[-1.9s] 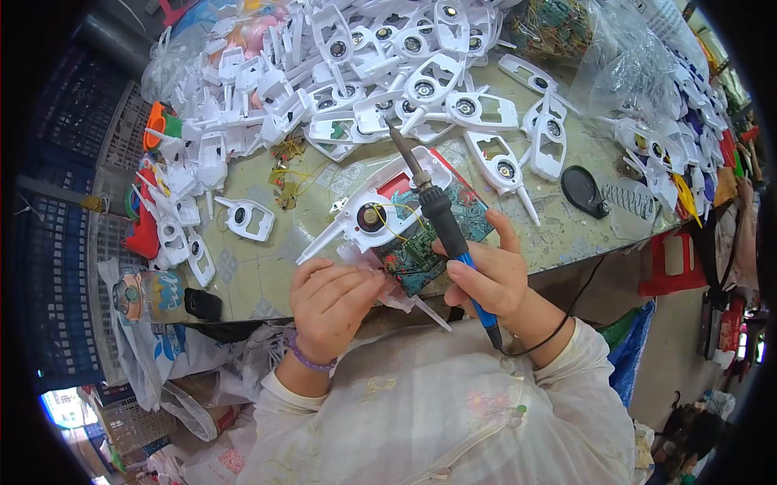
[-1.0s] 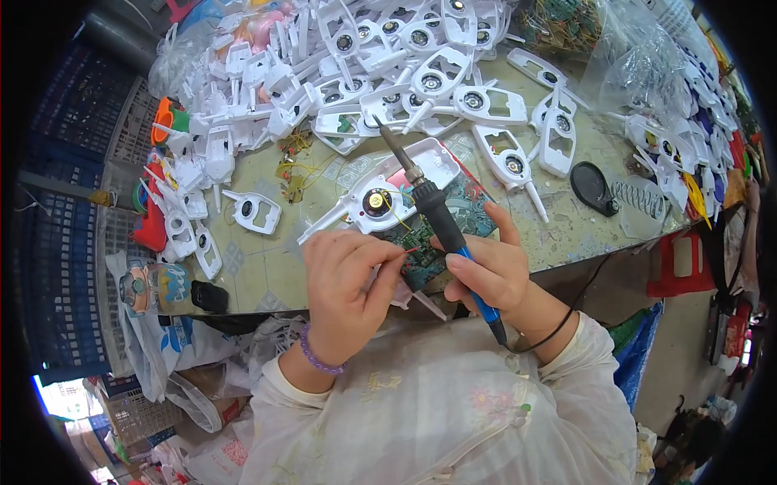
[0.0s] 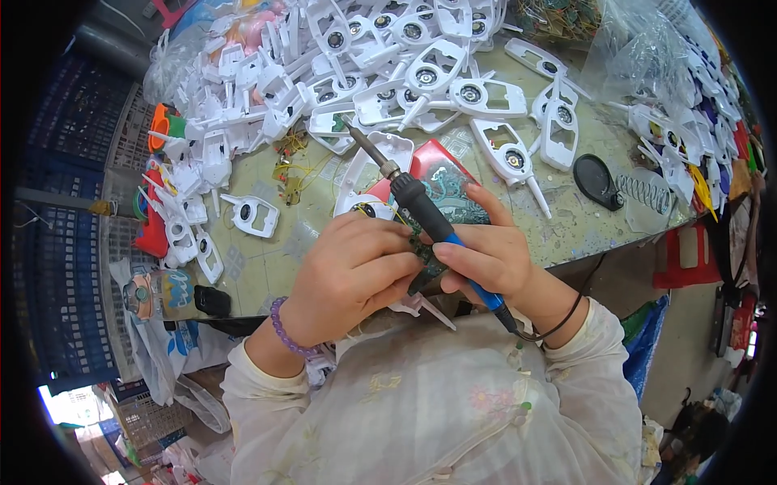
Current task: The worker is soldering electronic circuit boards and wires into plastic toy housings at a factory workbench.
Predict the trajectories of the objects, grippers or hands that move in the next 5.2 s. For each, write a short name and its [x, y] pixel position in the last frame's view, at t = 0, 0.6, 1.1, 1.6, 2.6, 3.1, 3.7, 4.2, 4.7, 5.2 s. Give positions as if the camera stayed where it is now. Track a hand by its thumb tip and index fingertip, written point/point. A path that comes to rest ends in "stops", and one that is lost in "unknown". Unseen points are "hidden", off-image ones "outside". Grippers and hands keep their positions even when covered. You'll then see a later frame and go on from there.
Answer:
blue and black soldering iron: [427, 216] [424, 211] [432, 212] [528, 314] [521, 325] [524, 329] [703, 239] [653, 203] stops
white toy front housing with speaker: [368, 188] [371, 184] [371, 184] [371, 184] [371, 184] [371, 184] [371, 184] [371, 184] [371, 184] [353, 196]
white toy back housing with battery compartment: [407, 303] [407, 303] [407, 303] [407, 303] [407, 303] [407, 303] [407, 303] [407, 303] [406, 314] [348, 114]
left hand: [406, 278]/[414, 262] [397, 278]/[403, 255] [394, 276]/[406, 257] [398, 275]/[407, 257] [392, 276]/[404, 259] [399, 276]/[411, 257] [389, 273]/[401, 259] [396, 274]/[410, 255] [401, 241]/[404, 221] [348, 193]/[346, 169]
right hand: [431, 283]/[433, 251] [430, 280]/[431, 244] [437, 279]/[441, 240] [580, 360]/[572, 332] [554, 363]/[551, 345] [553, 370]/[551, 356] [726, 235]/[714, 231] [489, 305]/[494, 294] [490, 300]/[481, 282] [483, 198]/[449, 178]

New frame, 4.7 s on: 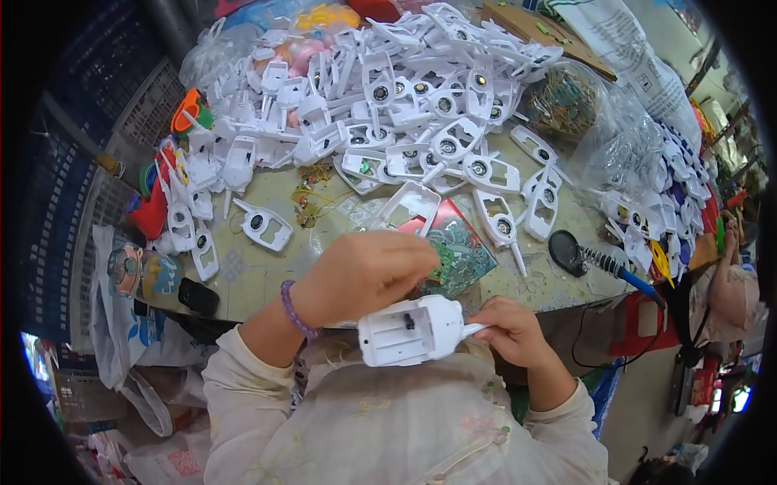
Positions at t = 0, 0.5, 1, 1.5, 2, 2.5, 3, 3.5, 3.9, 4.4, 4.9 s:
white toy front housing with speaker: [403, 216] [379, 230] [327, 260] [314, 286] [303, 279] [304, 292] [231, 358] hidden hidden hidden hidden
green circuit board with wires: [442, 262] hidden hidden hidden [279, 238] hidden hidden hidden hidden hidden hidden
white toy back housing with battery compartment: [410, 332] [431, 166] [257, 258] [310, 269] [314, 266] [303, 264] [226, 346] hidden hidden hidden hidden
white toy front housing with speaker: [265, 227] [265, 227] [265, 227] [265, 227] [265, 227] [265, 227] [265, 227] [265, 227] [265, 227] [284, 225] [260, 62]
left hand: [419, 271]/[424, 255] [376, 226]/[375, 206] [307, 257]/[335, 220] [293, 264]/[316, 229] [265, 255]/[299, 235] [258, 271]/[300, 238] [217, 344]/[224, 331] [242, 370]/[249, 368] [224, 273]/[224, 262] [289, 256]/[285, 249] [264, 62]/[255, 66]
right hand: [473, 336]/[468, 318] [493, 244]/[468, 228] [359, 260]/[344, 255] [406, 306]/[394, 292] [403, 318]/[399, 304] [367, 320]/[367, 304] [354, 385]/[332, 353] [359, 394]/[342, 377] [373, 386]/[358, 374] [394, 384]/[380, 374] [412, 39]/[404, 17]

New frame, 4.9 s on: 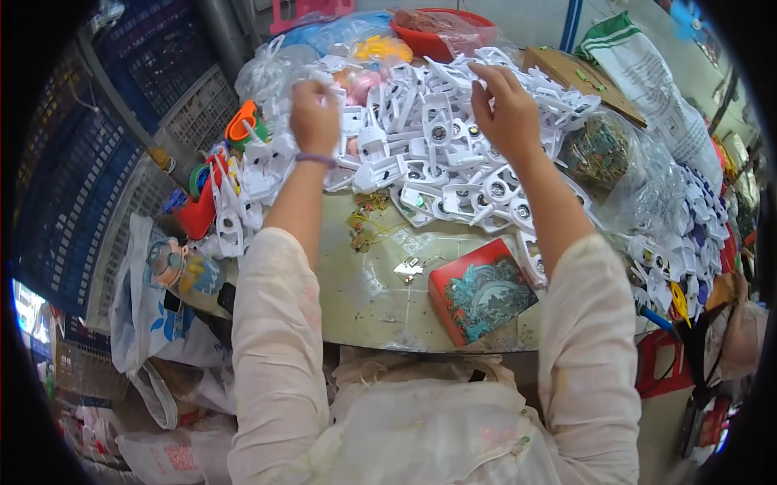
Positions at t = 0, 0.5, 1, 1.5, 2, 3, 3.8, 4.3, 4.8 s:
white toy front housing with speaker: [532, 258] [532, 258] [532, 258] [532, 258] [532, 258] [532, 258] [515, 202] [468, 243] [479, 248]
green circuit board with wires: hidden hidden hidden hidden hidden hidden [519, 218] [462, 251] [449, 254]
heap of white toy housings: [461, 145] [478, 134] [487, 120] [485, 121] [495, 124] [483, 126] stops
white toy front housing with speaker: [579, 244] [579, 244] [579, 244] [579, 244] [572, 251] [552, 189] hidden hidden hidden
left hand: [330, 89]/[321, 91] [450, 188]/[444, 145] [467, 182]/[457, 131] [472, 180]/[459, 110] [443, 230]/[474, 161] [494, 209]/[511, 198] [480, 227]/[472, 174] [461, 271]/[460, 235] [456, 273]/[442, 244]
right hand: [476, 88]/[472, 68] [476, 185]/[517, 137] [477, 161]/[516, 113] [545, 143]/[541, 124] [573, 258]/[561, 192] [540, 259]/[544, 246] [510, 187]/[503, 203] [459, 208]/[451, 237] [477, 226]/[475, 239]

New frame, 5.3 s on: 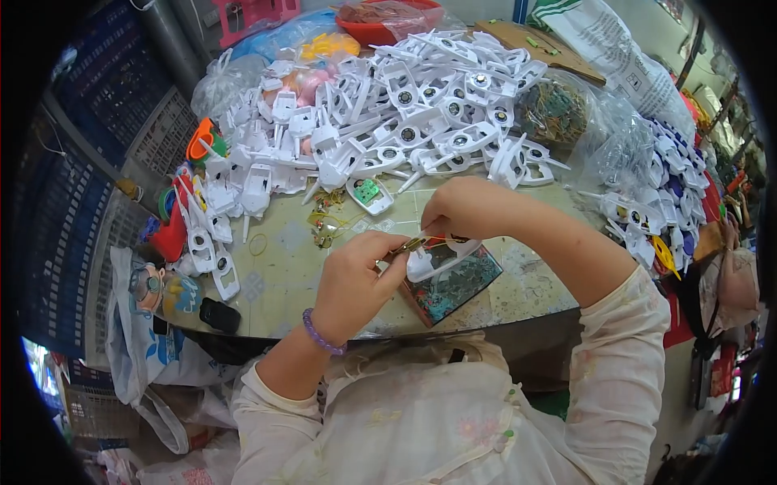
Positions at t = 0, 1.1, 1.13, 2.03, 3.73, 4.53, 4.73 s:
green circuit board with wires: [407, 246] [421, 244] [420, 243] [464, 236] [455, 282] [452, 289] [452, 295]
white toy back housing with battery compartment: hidden hidden hidden hidden [355, 348] [398, 349] [398, 347]
left hand: [404, 257]/[405, 241] [407, 255]/[413, 239] [406, 253]/[411, 238] [421, 281]/[420, 232] [355, 361]/[324, 308] [381, 349]/[384, 336] [381, 343]/[382, 332]
right hand: [438, 233]/[431, 230] [441, 254]/[433, 233] [443, 256]/[435, 234] [485, 250]/[476, 232] [382, 375]/[366, 363] [463, 315]/[468, 290] [464, 307]/[466, 286]

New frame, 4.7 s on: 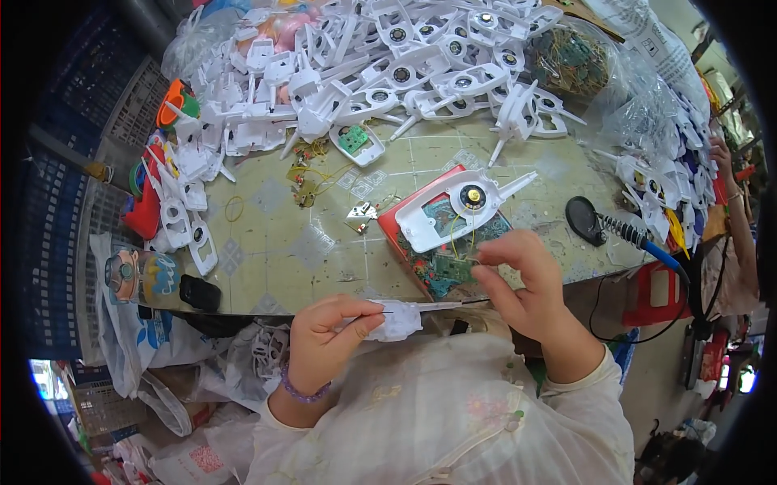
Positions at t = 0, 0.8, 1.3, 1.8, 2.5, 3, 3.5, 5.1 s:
blue and black soldering iron: [639, 239] [639, 239] [639, 239] [639, 239] [639, 239] [639, 239] [650, 242] [543, 336]
green circuit board with wires: [459, 266] [458, 255] [459, 255] [459, 253] [454, 248] [460, 245] [449, 250] [449, 251]
white toy back housing with battery compartment: [395, 319] [410, 314] [420, 322] stops
left hand: [374, 320]/[376, 308] [399, 298]/[400, 289] [422, 316]/[424, 303] [426, 292]/[439, 275] stops
right hand: [473, 278]/[477, 255] [469, 272]/[478, 259] [438, 311]/[444, 297] [468, 267]/[466, 234] [466, 258]/[468, 204] [480, 260]/[490, 215] [654, 243]/[665, 235] [543, 393]/[552, 365]

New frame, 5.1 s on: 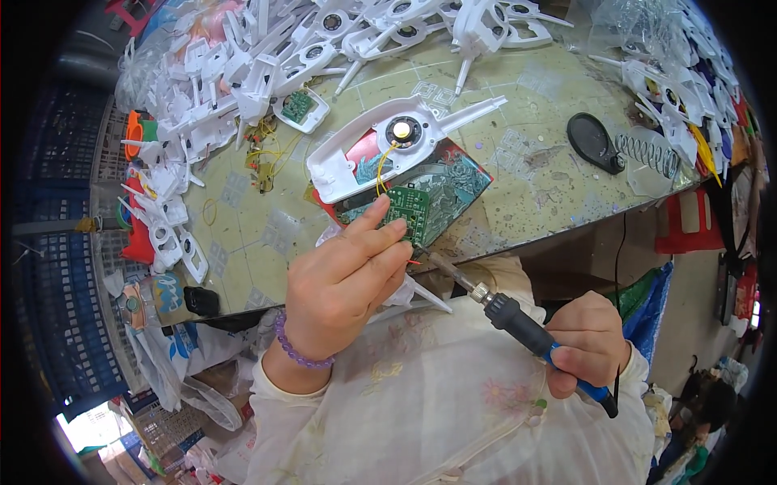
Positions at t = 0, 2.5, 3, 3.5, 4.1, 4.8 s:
blue and black soldering iron: [524, 330] [517, 340] [548, 296] [420, 198] [423, 192] [422, 186]
left hand: [395, 261]/[400, 246] [398, 260]/[403, 246] [398, 262]/[401, 244] [396, 264]/[402, 244] [373, 268]/[368, 259] [378, 262]/[393, 243]
right hand: [541, 386]/[552, 352] [528, 385]/[541, 369] [544, 364]/[568, 332] [429, 280]/[429, 256] [441, 272]/[444, 244] [428, 269]/[433, 234]

